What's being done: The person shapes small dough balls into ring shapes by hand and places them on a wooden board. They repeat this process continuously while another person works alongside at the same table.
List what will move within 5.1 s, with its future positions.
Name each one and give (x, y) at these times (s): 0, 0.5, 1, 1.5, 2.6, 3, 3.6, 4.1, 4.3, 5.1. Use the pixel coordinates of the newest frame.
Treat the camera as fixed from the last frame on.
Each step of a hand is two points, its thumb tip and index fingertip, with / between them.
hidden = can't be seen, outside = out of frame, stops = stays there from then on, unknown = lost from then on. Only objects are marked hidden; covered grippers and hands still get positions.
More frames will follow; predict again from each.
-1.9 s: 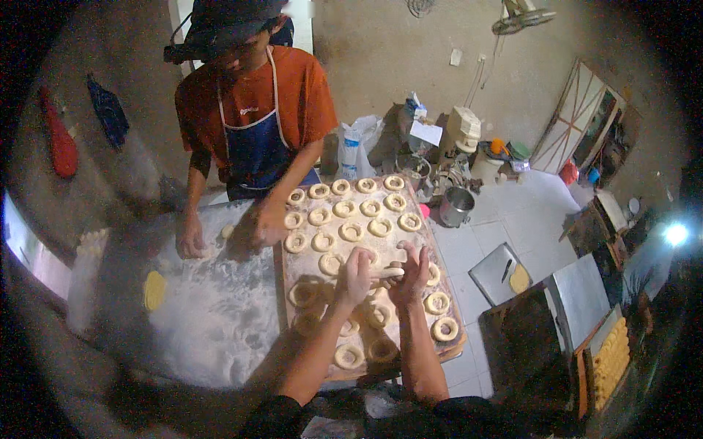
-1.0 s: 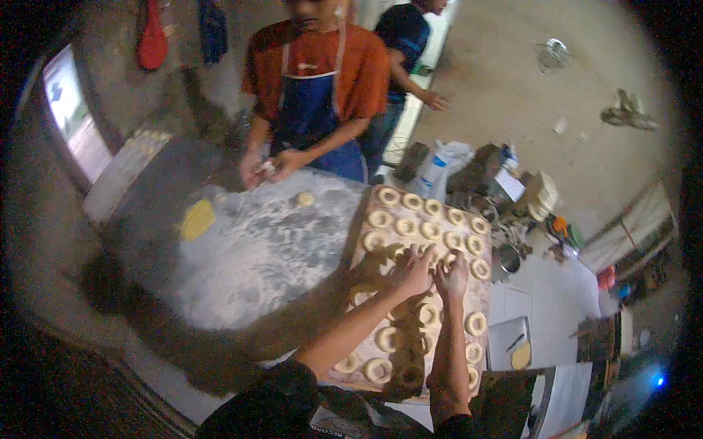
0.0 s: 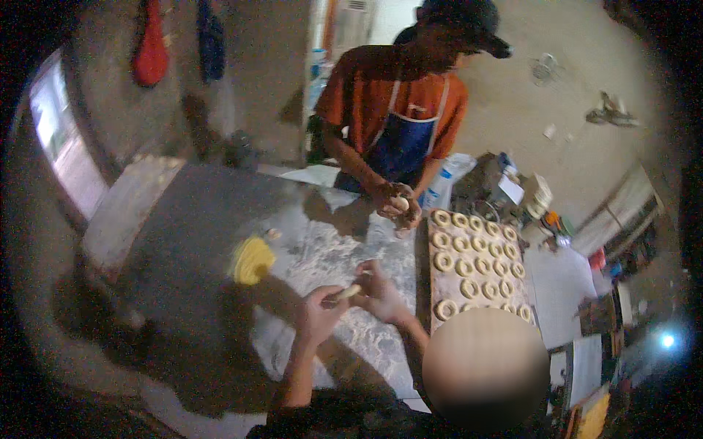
wooden board of dough rings: (479, 288) (479, 288) (479, 288) (479, 288) (479, 288) (479, 294) (520, 308) (624, 328) (650, 294) (592, 278)
pale dough ring: (348, 293) (381, 319) (490, 317) (535, 303) (533, 308) (533, 308) (533, 308) hidden hidden hidden
left hand: (349, 298)/(344, 291) (382, 312)/(378, 302) (495, 306)/(489, 307) (535, 287)/(531, 289) (426, 338)/(409, 333) (417, 336)/(405, 337) (460, 360)/(452, 344) (591, 403)/(609, 366) (615, 401)/(637, 364) (609, 378)/(603, 360)
right hand: (352, 291)/(358, 268) (398, 299)/(391, 289) (518, 302)/(505, 296) (556, 287)/(543, 280) (527, 343)/(523, 345) (543, 328)/(528, 345) (578, 358)/(555, 363) (633, 361)/(620, 369) (631, 350)/(620, 356) (558, 349)/(541, 345)

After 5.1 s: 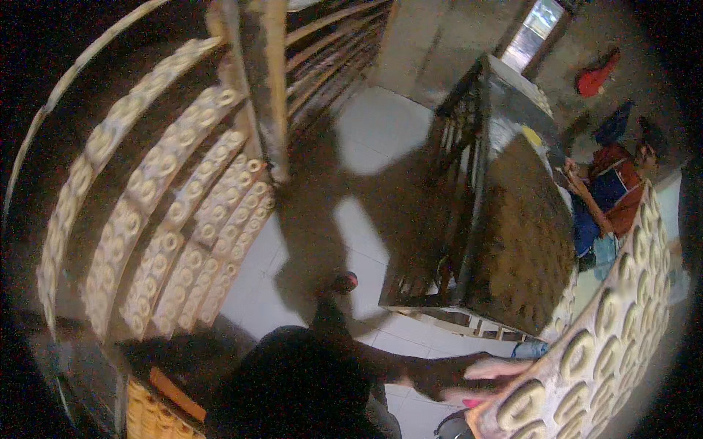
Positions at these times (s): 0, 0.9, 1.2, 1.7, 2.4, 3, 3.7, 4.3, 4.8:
wooden board of dough rings: (604, 346) (508, 89) (523, 2) outside outside outside hidden hidden hidden
round dough piece: hidden hidden hidden hidden hidden hidden hidden (511, 201) (507, 177)
round dough piece: hidden hidden hidden hidden hidden hidden hidden (500, 229) (497, 194)
left hand: (513, 402)/(539, 380) (382, 85)/(433, 75) outside unknown
right hand: (515, 340)/(505, 336) (636, 216)/(630, 196) (645, 139)/(642, 126) outside outside outside outside (499, 236)/(503, 240) (499, 195)/(504, 197)

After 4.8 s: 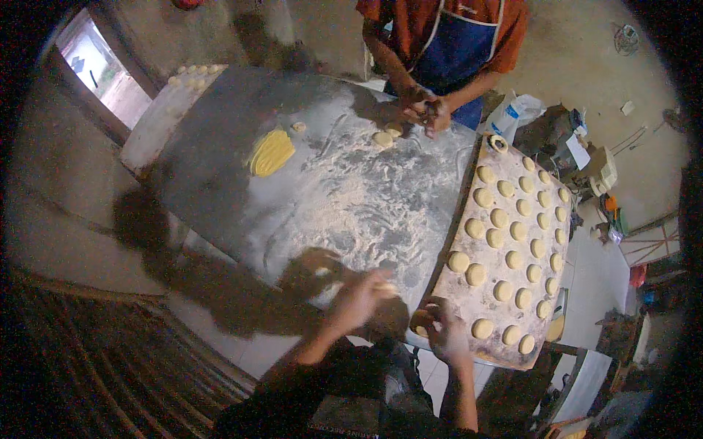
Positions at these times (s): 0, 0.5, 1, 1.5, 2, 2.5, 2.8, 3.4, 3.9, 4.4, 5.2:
round dough piece: (386, 289) (371, 281) (356, 272) (341, 264) stops
round dough piece: (423, 327) (357, 287) (360, 266) (376, 283) (416, 317) (445, 327) (463, 329) (445, 317) stops
round dough piece: (482, 328) (482, 328) (482, 328) (482, 328) (482, 328) (482, 328) (482, 328) (482, 328) (482, 327) (376, 292) (342, 238)
round dough piece: (458, 261) (458, 261) (458, 261) (458, 261) (458, 261) (458, 261) (458, 261) (458, 261) (455, 259) (353, 244) (342, 233)
left hand: (387, 295)/(388, 286) (353, 271)/(354, 261) (356, 262)/(361, 246) (376, 279)/(383, 268) (418, 298)/(418, 292) (446, 305)/(448, 304) (461, 306)/(456, 305) (445, 292)/(443, 264) (450, 278)/(450, 251) (360, 251)/(363, 236) (339, 240)/(343, 223)
right hand: (421, 322)/(423, 309) (366, 295)/(377, 288) (357, 268)/(374, 250) (375, 291)/(392, 264) (434, 308)/(439, 286) (473, 315)/(468, 304) (480, 321)/(480, 301) (458, 310)/(481, 289) (481, 329)/(492, 322) (382, 295)/(382, 280) (346, 251)/(353, 227)

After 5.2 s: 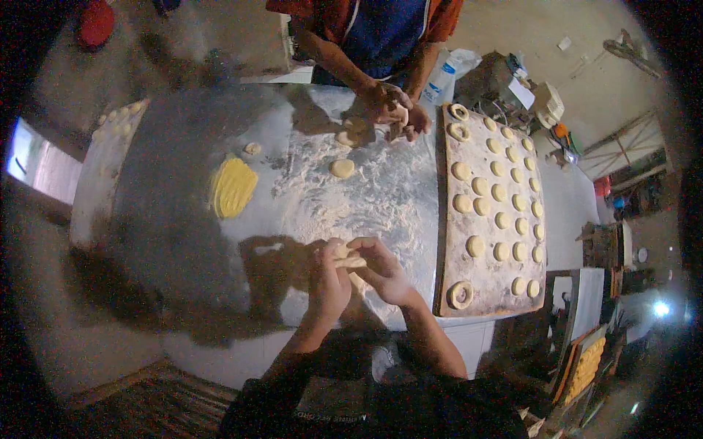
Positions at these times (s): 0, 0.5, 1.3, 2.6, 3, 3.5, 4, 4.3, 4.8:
round dough piece: (350, 262) (395, 270) (511, 301) (489, 298) stops
round dough piece: (518, 286) (518, 286) (518, 286) (515, 279) (392, 292) (387, 287) (381, 275) (421, 280) (484, 280)
round dough piece: (476, 246) (476, 246) (476, 246) (479, 251) (370, 239) stops
left hand: (344, 262)/(343, 245) (399, 272)/(384, 255) (497, 287)/(493, 281) (473, 255)/(473, 243) (369, 243)/(366, 227) (382, 295)/(378, 283) (375, 274)/(367, 254) (403, 266)/(397, 258) (462, 262)/(459, 252)
right hand: (355, 272)/(354, 245) (395, 274)/(395, 244) (510, 288)/(505, 275) (504, 280)/(511, 270) (397, 293)/(395, 278) (385, 295)/(393, 266) (388, 266)/(388, 236) (428, 271)/(418, 247) (480, 270)/(477, 248)

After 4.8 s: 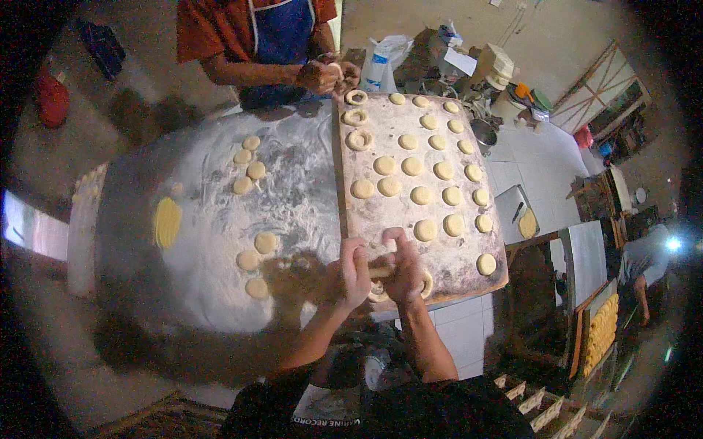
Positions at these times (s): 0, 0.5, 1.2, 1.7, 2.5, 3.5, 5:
round dough piece: (380, 267) (393, 252) (372, 247) stops
round dough piece: (425, 229) (425, 229) (427, 229) (257, 257) (228, 244) stops
round dough piece: (454, 225) (454, 225) (452, 225) (329, 291) (255, 278) (383, 274) (411, 250)
left hand: (360, 251)/(358, 241) (383, 240)/(376, 225) (425, 227)/(412, 216) (268, 257)/(262, 247) (260, 279)/(254, 268) (376, 252)/(378, 250) (477, 224)/(469, 214)
right hand: (374, 256)/(373, 232) (403, 226)/(389, 216) (453, 230)/(461, 227) (338, 294)/(328, 277) (265, 265)/(267, 234) (395, 254)/(389, 242) (488, 263)/(495, 259)

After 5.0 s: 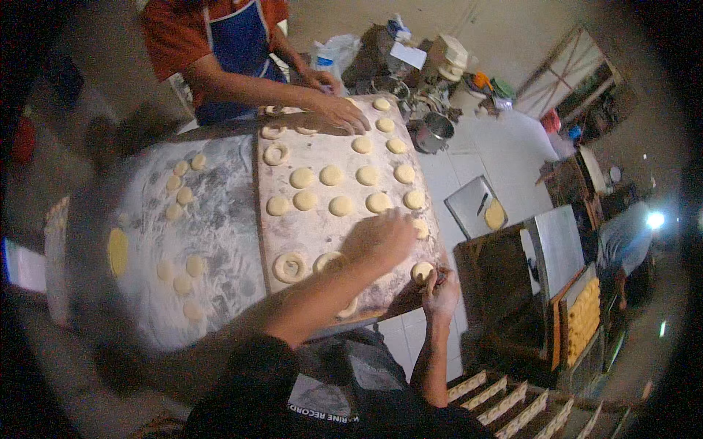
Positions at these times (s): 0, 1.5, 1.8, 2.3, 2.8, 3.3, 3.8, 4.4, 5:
round dough piece: (423, 272) (178, 283) (208, 292) (293, 296) (370, 301) (381, 291) stops
round dough piece: (418, 228) hidden hidden (203, 289) (203, 289) (203, 289) (203, 289) (201, 289) (179, 292)
left hand: (410, 230)/(402, 220) (194, 282)/(184, 266) (197, 280)/(202, 270) (287, 274)/(291, 262) (371, 276)/(375, 271) (376, 276)/(365, 249) (315, 285)/(298, 259) (207, 301)/(203, 293) (182, 293)/(167, 275)
right hand: (429, 271)/(438, 264) (194, 279)/(187, 258) (200, 272)/(207, 251) (298, 289)/(302, 266) (385, 286)/(392, 263) (393, 278)/(414, 259) (328, 288)/(332, 267) (208, 297)/(203, 275) (191, 293)/(187, 273)

